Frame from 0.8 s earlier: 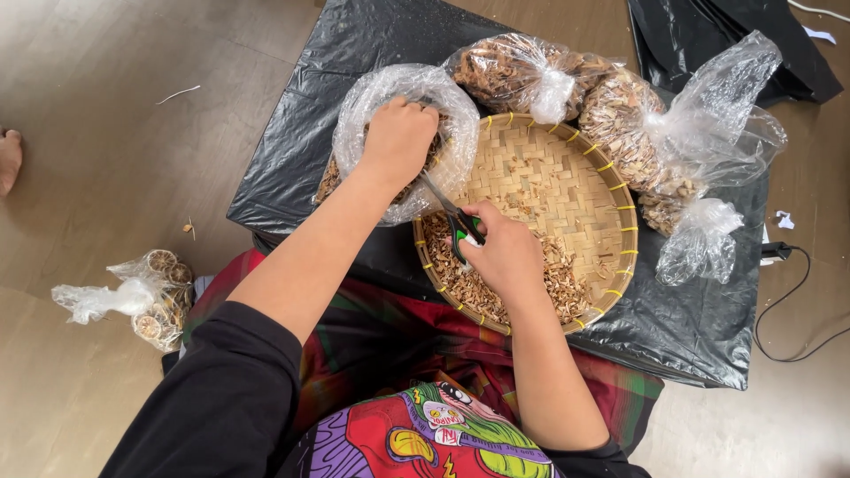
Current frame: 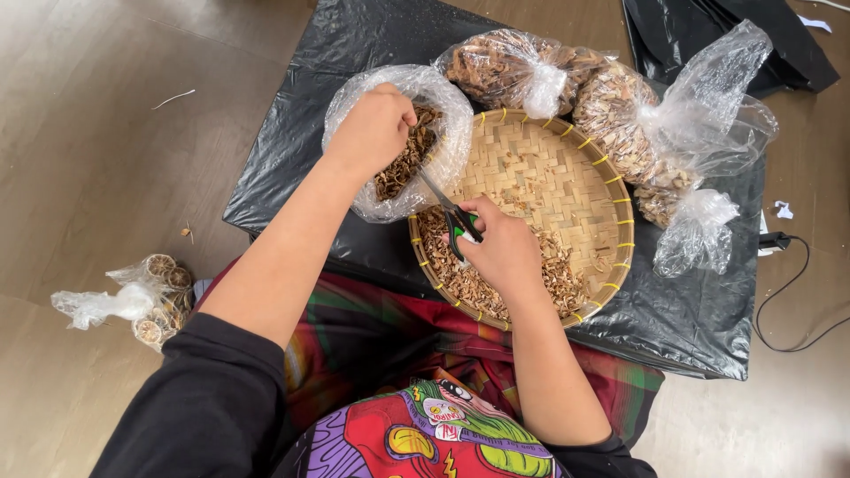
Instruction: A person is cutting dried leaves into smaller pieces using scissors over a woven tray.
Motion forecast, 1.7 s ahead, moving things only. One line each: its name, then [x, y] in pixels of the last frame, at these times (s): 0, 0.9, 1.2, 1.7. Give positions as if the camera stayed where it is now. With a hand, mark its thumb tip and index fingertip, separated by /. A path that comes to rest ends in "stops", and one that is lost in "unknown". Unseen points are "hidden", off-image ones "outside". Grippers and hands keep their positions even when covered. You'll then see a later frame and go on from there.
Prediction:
black and green scissors: [450, 210] [457, 210] [462, 212] [527, 227]
small dried leaf piece: hidden hidden [440, 122] [492, 186]
left hand: [396, 124]/[410, 126] [418, 123]/[420, 128] [431, 128]/[435, 122] [491, 192]/[494, 177]
right hand: [450, 238]/[465, 212] [453, 240]/[470, 214] [466, 244]/[474, 216] [509, 249]/[533, 227]

